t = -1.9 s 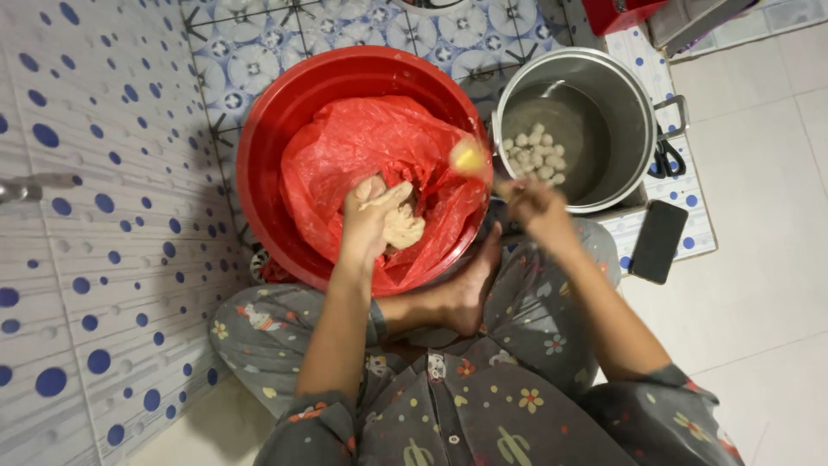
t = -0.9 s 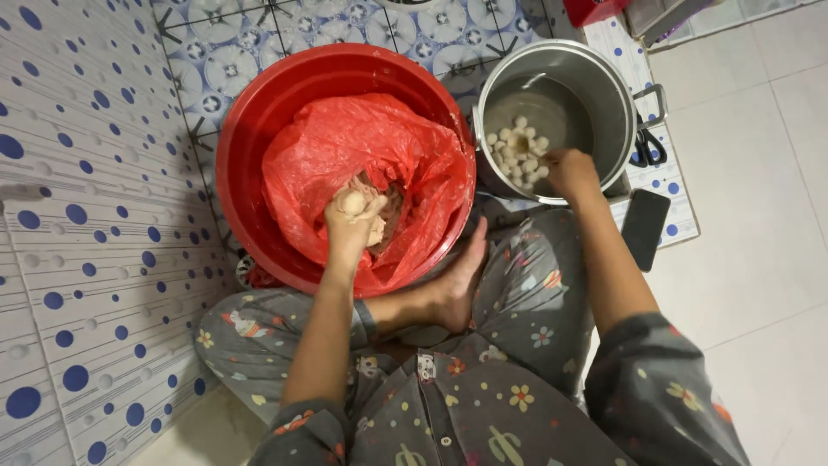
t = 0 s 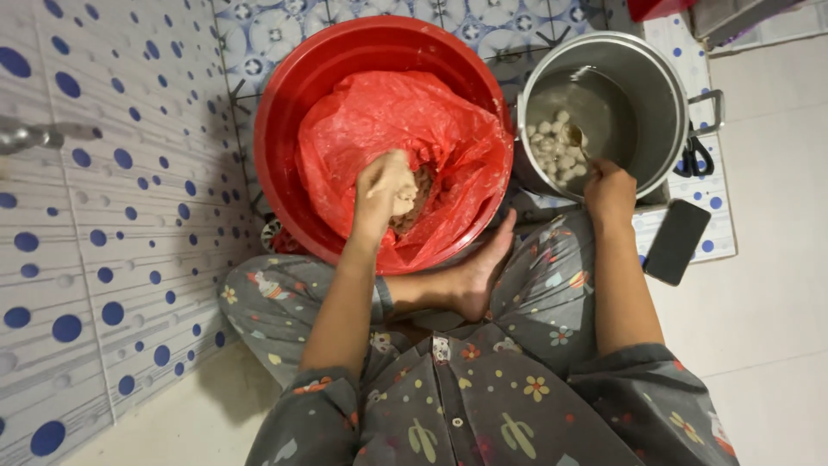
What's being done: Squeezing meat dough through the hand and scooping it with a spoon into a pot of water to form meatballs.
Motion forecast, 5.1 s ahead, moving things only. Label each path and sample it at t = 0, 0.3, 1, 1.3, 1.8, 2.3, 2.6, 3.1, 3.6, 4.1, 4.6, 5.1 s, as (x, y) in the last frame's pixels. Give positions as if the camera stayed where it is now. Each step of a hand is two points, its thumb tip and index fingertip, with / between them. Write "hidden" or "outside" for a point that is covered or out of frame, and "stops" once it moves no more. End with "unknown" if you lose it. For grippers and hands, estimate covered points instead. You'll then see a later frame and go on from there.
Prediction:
gold metal spoon: (583, 148) (578, 149) (579, 148) (580, 145) (592, 117) (437, 161) (435, 189) (569, 154) (577, 145) (592, 136) (589, 132) (587, 131)
left hand: (402, 157)/(406, 168) (423, 180)/(410, 183) (424, 181)/(409, 193) (422, 168)/(416, 169) (414, 165)/(414, 171) (426, 170)/(416, 178) (429, 186)/(432, 174) (423, 185)/(417, 184) (411, 202)/(408, 190) (407, 203)/(393, 193) (410, 186)/(398, 178) (401, 182)/(404, 187)
right hand: (597, 172)/(592, 162) (594, 173)/(588, 162) (594, 170)/(589, 162) (593, 168)/(589, 160) (596, 156)/(594, 142) (479, 209)/(460, 184) (465, 220)/(451, 207) (586, 180)/(579, 169) (591, 171)/(588, 161) (599, 167)/(597, 156) (596, 162)/(594, 151) (594, 163)/(593, 151)

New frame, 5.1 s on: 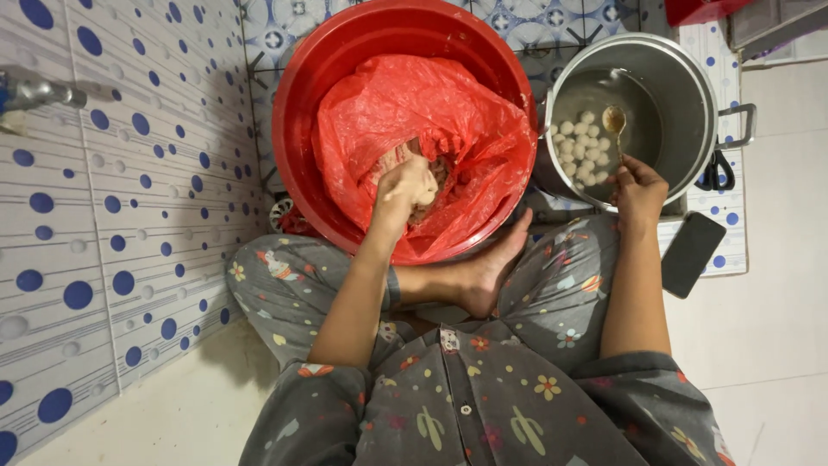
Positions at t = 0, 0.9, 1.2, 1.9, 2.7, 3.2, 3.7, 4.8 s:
gold metal spoon: (617, 135) (618, 134) (619, 133) (622, 129) (516, 137) (450, 186) (545, 153) (455, 218)
left hand: (427, 172)/(429, 177) (447, 186)/(438, 177) (427, 166)/(420, 171) (450, 180)/(444, 172) (462, 182)/(449, 168) (451, 179)/(448, 171) (430, 190)/(429, 186) (426, 199)/(425, 178)
right hand: (620, 167)/(621, 155) (621, 168)/(622, 157) (623, 167)/(624, 156) (624, 164)/(626, 153) (539, 189)/(533, 169) (477, 222)/(460, 203) (570, 193)/(561, 186) (485, 254)/(471, 236)

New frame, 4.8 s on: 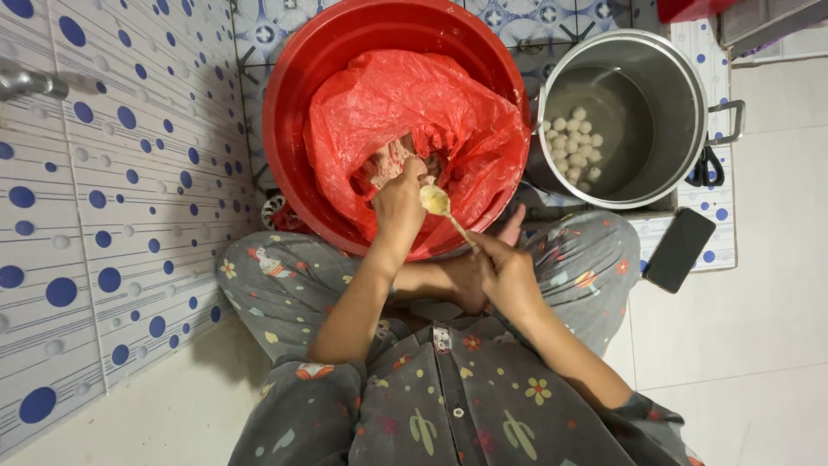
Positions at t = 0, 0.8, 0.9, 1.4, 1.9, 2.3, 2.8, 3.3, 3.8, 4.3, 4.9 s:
gold metal spoon: (449, 216) (439, 211) (440, 211) (447, 219) (433, 218) (439, 219) (433, 219) (621, 143) outside outside (532, 153)
handful of meat dough: (409, 193) (413, 223) (413, 223) (413, 202) (410, 203) (405, 197) (412, 197) (421, 178) (435, 182) stops
left hand: (420, 196)/(419, 176) (425, 168)/(432, 197) (436, 173)/(432, 196) (408, 154)/(406, 175) (388, 162)/(393, 165) (384, 159)/(401, 166) (401, 172)/(413, 178) (445, 182)/(430, 187) (453, 173)/(451, 170) (448, 178)/(442, 180) (457, 177)/(445, 183)
right hand: (479, 252)/(465, 234) (481, 249)/(471, 233) (481, 248)/(469, 233) (472, 246)/(460, 233) (458, 260)/(445, 237) (472, 259)/(459, 236) (470, 245)/(460, 229) (602, 239)/(581, 261) (808, 372)/(776, 440) outside (531, 209)/(519, 197)

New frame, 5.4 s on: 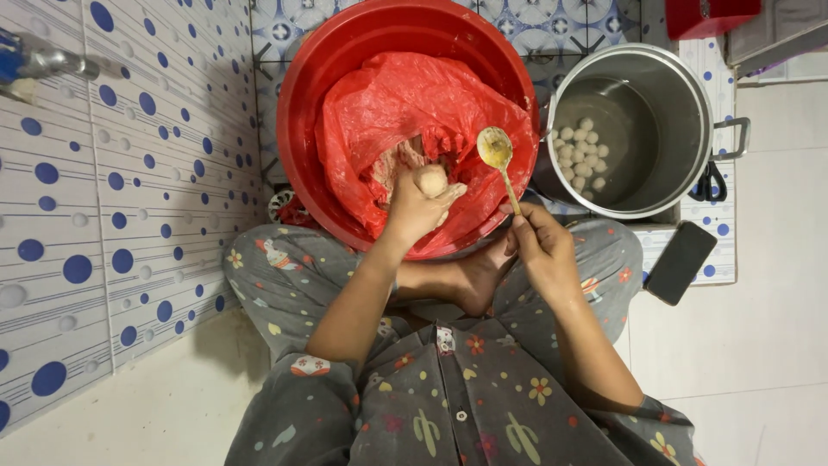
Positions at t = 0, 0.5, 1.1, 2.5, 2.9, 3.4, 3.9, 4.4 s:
gold metal spoon: (503, 171) (482, 169) (457, 194) (618, 135) (490, 198) (461, 226) (525, 179) (549, 164)
handful of meat dough: (432, 183) (436, 177) (429, 189) (423, 191) (430, 201) (424, 192) (403, 193) (401, 200)
left hand: (457, 181)/(448, 192) (468, 188)/(458, 167) (455, 190)/(452, 186) (447, 179)/(428, 188) (444, 170)/(423, 174) (437, 182)/(442, 181) (434, 195)/(418, 188) (416, 183)/(413, 188)
right hand: (518, 216)/(502, 208) (512, 217)/(504, 197) (486, 224)/(474, 211) (624, 164)/(618, 158) (522, 230)/(510, 219) (501, 242)/(486, 234) (540, 215)/(536, 202) (554, 202)/(553, 190)

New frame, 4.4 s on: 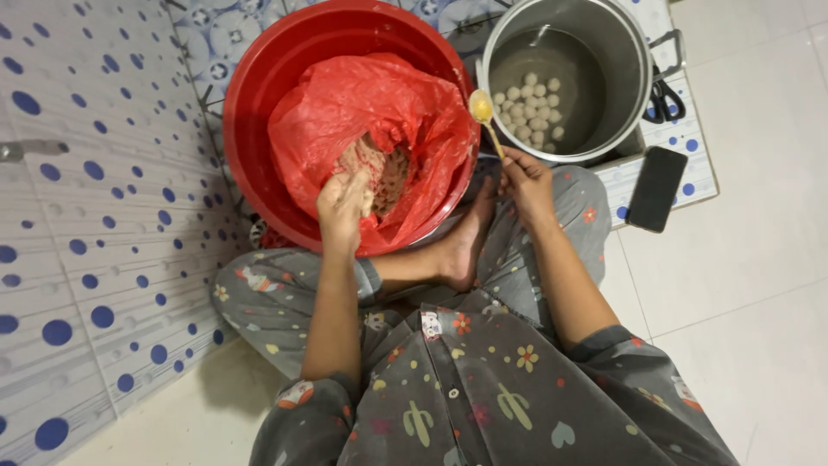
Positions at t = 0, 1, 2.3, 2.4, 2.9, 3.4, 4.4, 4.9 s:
gold metal spoon: (489, 124) (488, 124) (393, 177) (387, 181) (404, 206) (542, 113) (417, 213) (383, 222)
handful of meat dough: (354, 195) (355, 201) (372, 193) (368, 194) (374, 203) (374, 197) (384, 195) (365, 196)
left hand: (363, 176)/(363, 182) (383, 201)/(369, 199) (404, 199)/(386, 187) (403, 196)/(388, 190) (391, 200)/(392, 194) (389, 192)/(383, 197) (395, 184)/(397, 187) (329, 161)/(354, 171)
right hand: (504, 160)/(501, 148) (502, 158)/(497, 146) (444, 214)/(425, 199) (440, 216)/(418, 203) (442, 223)/(430, 216) (561, 130)/(556, 124) (444, 219)/(434, 212) (435, 245)/(416, 231)

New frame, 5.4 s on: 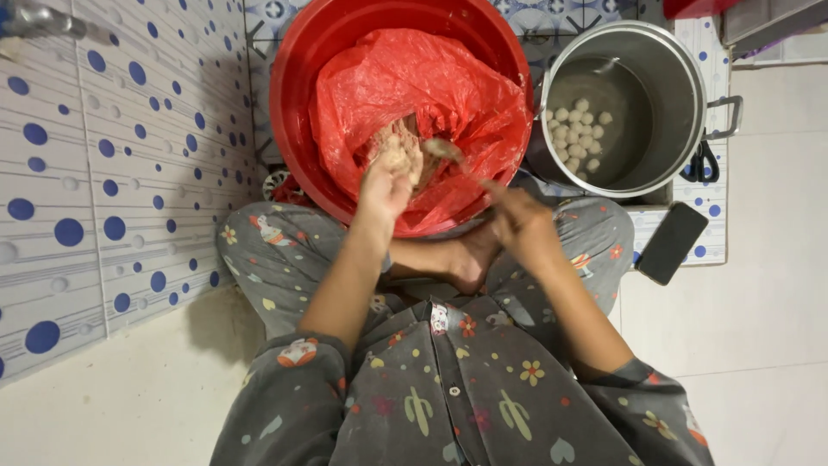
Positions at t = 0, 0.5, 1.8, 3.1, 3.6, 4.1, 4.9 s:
gold metal spoon: (459, 163) (526, 142) (526, 139) (455, 191) (596, 141) (593, 151) (589, 152)
handful of meat dough: (399, 162) (423, 170) (437, 173) (422, 178) (414, 175) (412, 178) (353, 162)
left hand: (391, 146)/(398, 143) (447, 176)/(436, 168) (460, 186)/(456, 165) (438, 180)/(441, 171) (429, 177)/(420, 177) (429, 187)/(418, 183) (350, 156)/(348, 163)
right hand: (492, 215)/(481, 187) (540, 179)/(537, 165) (538, 176)/(538, 161) (486, 217)/(477, 207) (612, 165)/(609, 157) (608, 168)/(605, 162) (605, 170)/(601, 163)

